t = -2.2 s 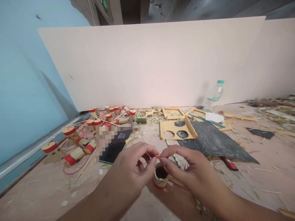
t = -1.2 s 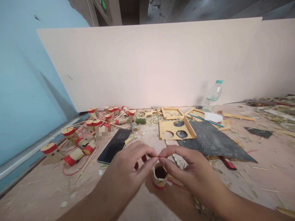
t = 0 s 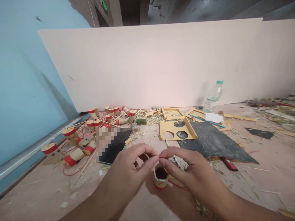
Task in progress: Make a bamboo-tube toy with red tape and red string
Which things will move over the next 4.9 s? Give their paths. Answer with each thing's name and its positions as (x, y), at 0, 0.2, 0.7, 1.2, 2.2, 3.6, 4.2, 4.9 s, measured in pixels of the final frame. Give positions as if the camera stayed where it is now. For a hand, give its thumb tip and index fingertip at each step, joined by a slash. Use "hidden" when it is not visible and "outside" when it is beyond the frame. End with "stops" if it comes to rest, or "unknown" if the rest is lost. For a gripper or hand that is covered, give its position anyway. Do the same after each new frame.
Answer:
small bamboo sliver: (148, 157) (148, 154) (152, 157) (154, 156) (152, 151) (154, 152) (158, 153) (151, 157)
left hand: (157, 157)/(160, 163) (156, 152)/(158, 159) (154, 157)/(157, 162) (151, 152)/(153, 161) (148, 149)/(147, 154) (162, 155)/(160, 157) (161, 155)/(160, 150) (161, 155)/(159, 160)
right hand: (160, 161)/(157, 167) (161, 158)/(158, 165) (161, 159)/(158, 167) (160, 158)/(158, 167) (161, 153)/(158, 159) (161, 157)/(160, 162) stops

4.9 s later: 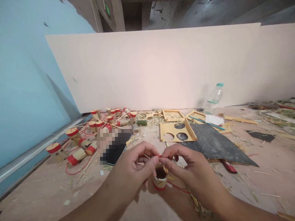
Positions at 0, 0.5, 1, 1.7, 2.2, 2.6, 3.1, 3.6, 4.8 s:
small bamboo sliver: (151, 157) (151, 157) (154, 157) (154, 158) (155, 156) (155, 154) (155, 154) (156, 156) (157, 160)
left hand: (161, 156)/(159, 160) (160, 155)/(159, 159) (160, 156)/(158, 161) (157, 156)/(159, 162) (159, 151)/(155, 158) (156, 149)/(154, 158) (157, 148)/(153, 157) (157, 150)/(154, 160) (155, 158)/(155, 169)
right hand: (161, 158)/(161, 164) (161, 158)/(159, 159) (162, 160)/(160, 166) (162, 160)/(160, 166) (162, 158)/(161, 163) (164, 160)/(161, 165) (162, 160)/(160, 163) (161, 159)/(160, 172) (161, 163)/(158, 170)

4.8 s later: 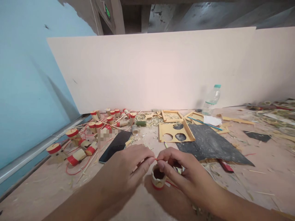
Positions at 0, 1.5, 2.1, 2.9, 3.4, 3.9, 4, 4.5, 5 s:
bamboo tube with red tape: (159, 177) (159, 177) (159, 177) (159, 177) (159, 177) (159, 175) (159, 173) (156, 165) (154, 148)
red string: (156, 160) (157, 162) (157, 165) (157, 166) (158, 168) (180, 189) (181, 190) (168, 170) (182, 143)
small bamboo sliver: (155, 160) (156, 163) (156, 167) (156, 167) (158, 167) (165, 145) hidden hidden hidden
left hand: (153, 158)/(153, 169) (152, 162)/(148, 170) (151, 163)/(146, 177) (151, 162)/(147, 178) (157, 164)/(155, 155) (166, 187)/(162, 174) (164, 183)/(160, 172) (163, 168)/(154, 157) (149, 140)/(149, 148)
right hand: (159, 163)/(156, 170) (162, 162)/(162, 173) (159, 166)/(159, 174) (157, 164)/(157, 176) (159, 167)/(159, 173) (167, 148)/(167, 160) (169, 161)/(167, 163) (169, 168)/(167, 176) (194, 144)/(198, 160)

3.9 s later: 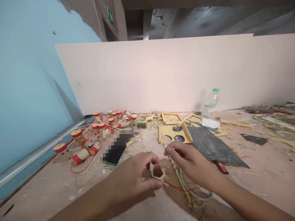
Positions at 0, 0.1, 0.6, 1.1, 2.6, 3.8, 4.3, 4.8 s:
bamboo tube with red tape: (158, 174) (158, 172) (156, 164) (153, 148) (161, 160) (150, 167) (150, 167) (152, 164)
red string: (177, 187) (178, 189) (167, 170) (180, 145) (173, 139) (161, 146) (181, 139) (180, 138)
left hand: (164, 186)/(161, 173) (163, 182)/(159, 171) (162, 167)/(154, 157) (149, 141)/(149, 149) (159, 158)/(163, 155) (155, 155)/(156, 160) (154, 153)/(154, 160) (155, 155)/(155, 156)
right hand: (166, 149)/(166, 160) (168, 161)/(166, 163) (168, 168)/(165, 176) (190, 145)/(194, 160) (177, 116)/(180, 130) (176, 133)/(168, 138) (207, 116)/(196, 131) (183, 102)/(178, 122)

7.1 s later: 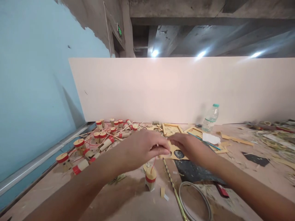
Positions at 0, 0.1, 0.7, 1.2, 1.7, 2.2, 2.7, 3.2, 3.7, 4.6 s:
red string: (154, 163) (173, 159) (177, 180) (175, 183) (170, 185) (165, 184) (164, 178) (163, 173) stops
thin wooden stick: hidden hidden (150, 160) (156, 160) (164, 165) (164, 170) (163, 169) (164, 166) stops
left hand: (170, 150)/(171, 159) (174, 157)/(176, 164) (157, 155)/(158, 162) (160, 165)/(160, 170) (161, 169)/(163, 177) (159, 169)/(161, 177) (159, 165)/(162, 172) (158, 163)/(163, 171) (160, 165)/(164, 170) (160, 165)/(162, 173)
right hand: (171, 141)/(169, 146) (172, 153)/(168, 163) (179, 159)/(167, 158) (174, 162)/(165, 162) (170, 172)/(164, 173) (170, 175)/(163, 176) (170, 173)/(162, 175) (175, 170)/(163, 170) (177, 173)/(164, 169) (173, 171)/(164, 170)

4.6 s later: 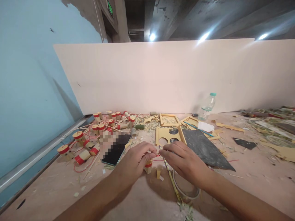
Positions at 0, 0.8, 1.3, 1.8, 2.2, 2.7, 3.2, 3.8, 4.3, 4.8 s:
red string: (158, 158) (157, 158) (158, 156) (158, 152) (158, 155) (158, 154) (158, 151) (157, 149) stops
thin wooden stick: (159, 153) (158, 156) (159, 154) (159, 152) (159, 153) (159, 153) (162, 150) (161, 148) stops
left hand: (154, 152)/(157, 159) (155, 154)/(158, 160) (155, 152)/(158, 157) (154, 152)/(156, 156) (158, 155)/(157, 159) (156, 154)/(156, 160) (152, 151)/(152, 156) (150, 150)/(150, 155) (148, 145)/(147, 149) (152, 148)/(150, 152)
right hand: (166, 157)/(158, 156) (163, 158)/(159, 159) (164, 155)/(160, 156) (165, 153)/(161, 154) (165, 156)/(160, 156) (164, 156)/(161, 156) (168, 151)/(159, 149) (167, 149)/(161, 149) (169, 148)/(165, 149) (167, 150)/(162, 151)

